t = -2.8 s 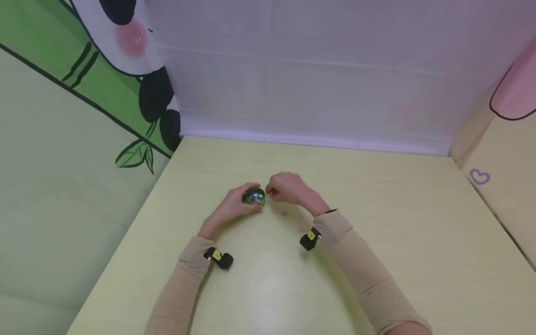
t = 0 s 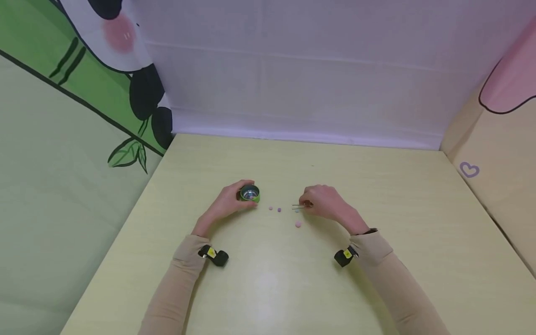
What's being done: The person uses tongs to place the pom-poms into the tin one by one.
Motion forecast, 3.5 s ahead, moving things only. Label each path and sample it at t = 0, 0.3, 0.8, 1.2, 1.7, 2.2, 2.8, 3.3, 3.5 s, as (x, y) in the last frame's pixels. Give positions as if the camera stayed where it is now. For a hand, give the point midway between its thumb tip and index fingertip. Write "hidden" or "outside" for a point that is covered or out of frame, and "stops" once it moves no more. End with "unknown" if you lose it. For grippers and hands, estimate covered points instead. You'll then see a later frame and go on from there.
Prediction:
small metal tongs: (301, 207) (302, 208) (304, 209) (303, 208) (293, 201) (280, 193) (269, 185) (269, 185) (267, 189)
light blue pom-pom: (296, 210) (296, 210) (297, 211) (297, 210) (286, 202) (273, 195) (261, 186) (261, 188) (258, 192)
right hand: (296, 207) (297, 209) (299, 210) (299, 209) (289, 201) (277, 193) (265, 184) (265, 185) (262, 189)

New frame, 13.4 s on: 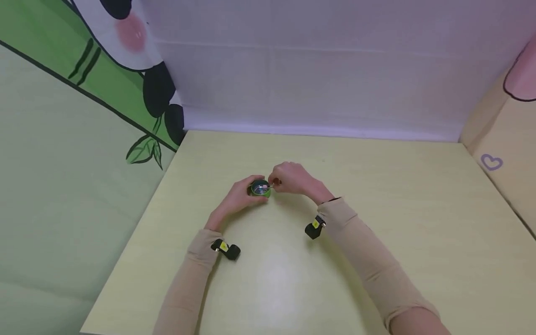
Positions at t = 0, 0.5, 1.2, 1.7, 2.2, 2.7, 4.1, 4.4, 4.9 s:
small metal tongs: (272, 185) (273, 186) (279, 186) (290, 197) (293, 199) (293, 195) (283, 179) (285, 177) (292, 173)
small pink pom-pom: (281, 202) (281, 202) (281, 202) (281, 202) (281, 202) (286, 198) (274, 183) hidden hidden
left hand: (259, 188) (259, 187) (259, 189) (262, 188) (262, 188) (264, 187) (269, 181) (271, 180) (275, 176)
right hand: (266, 186) (268, 185) (274, 187) (286, 195) (290, 199) (290, 196) (279, 179) (281, 178) (289, 173)

